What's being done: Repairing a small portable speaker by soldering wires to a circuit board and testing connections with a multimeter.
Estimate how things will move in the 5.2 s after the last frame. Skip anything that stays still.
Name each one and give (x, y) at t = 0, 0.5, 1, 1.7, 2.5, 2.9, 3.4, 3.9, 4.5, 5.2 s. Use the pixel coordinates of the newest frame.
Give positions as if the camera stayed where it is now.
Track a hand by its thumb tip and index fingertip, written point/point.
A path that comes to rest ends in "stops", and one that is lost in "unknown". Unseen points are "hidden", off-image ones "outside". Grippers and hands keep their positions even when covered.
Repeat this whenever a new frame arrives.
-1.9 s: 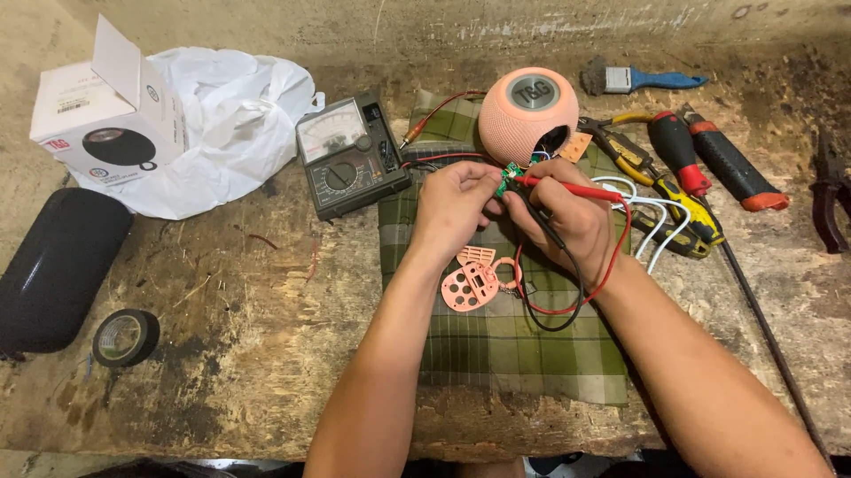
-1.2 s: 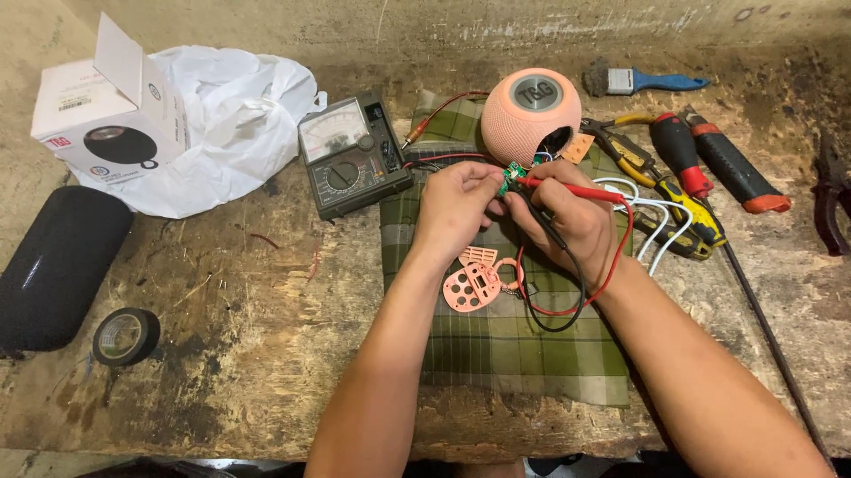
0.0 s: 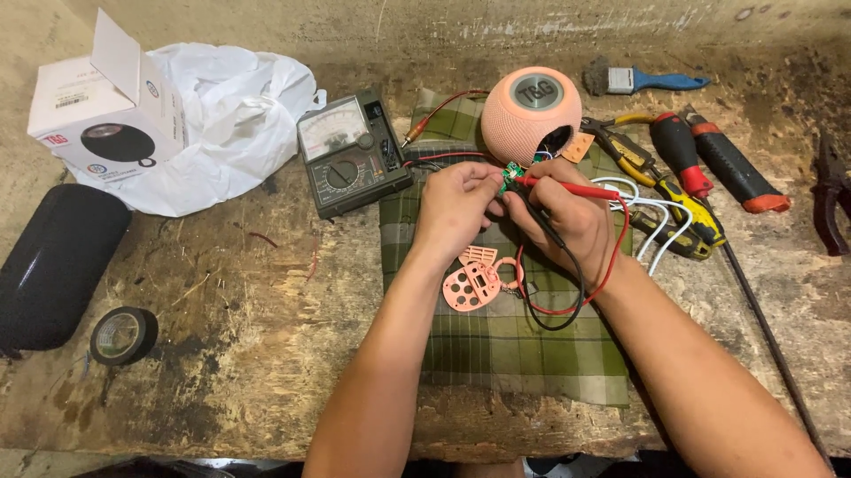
red multimeter probe: (569, 187) (567, 188) (567, 188) (562, 191) (564, 190) (568, 189) (572, 187) (571, 187) (610, 171) (590, 177)
black multimeter probe: (537, 216) (535, 216) (535, 216) (531, 220) (532, 219) (537, 219) (542, 216) (541, 215) (575, 200) (562, 212)
right hand: (513, 193)/(540, 212) (510, 192)/(537, 213) (509, 193)/(537, 214) (505, 195)/(532, 216) (507, 195)/(534, 215) (510, 195)/(538, 216) (515, 193)/(542, 212) (516, 193)/(543, 212) (545, 168)/(571, 193) (524, 180)/(555, 206)

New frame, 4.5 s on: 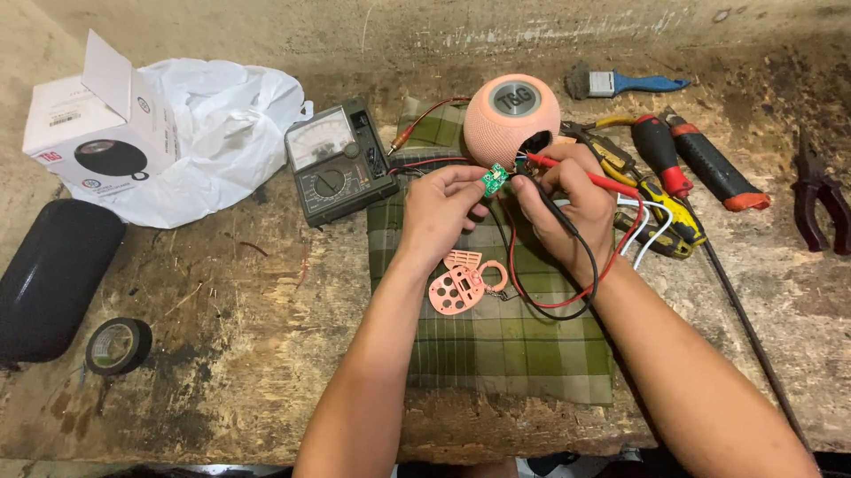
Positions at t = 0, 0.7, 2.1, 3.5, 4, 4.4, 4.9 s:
red multimeter probe: (582, 175) (565, 181) (557, 184) stops
black multimeter probe: (551, 204) (539, 216) (530, 217) stops
right hand: (520, 174)/(547, 197) (502, 185)/(533, 210) (497, 191)/(525, 212) stops

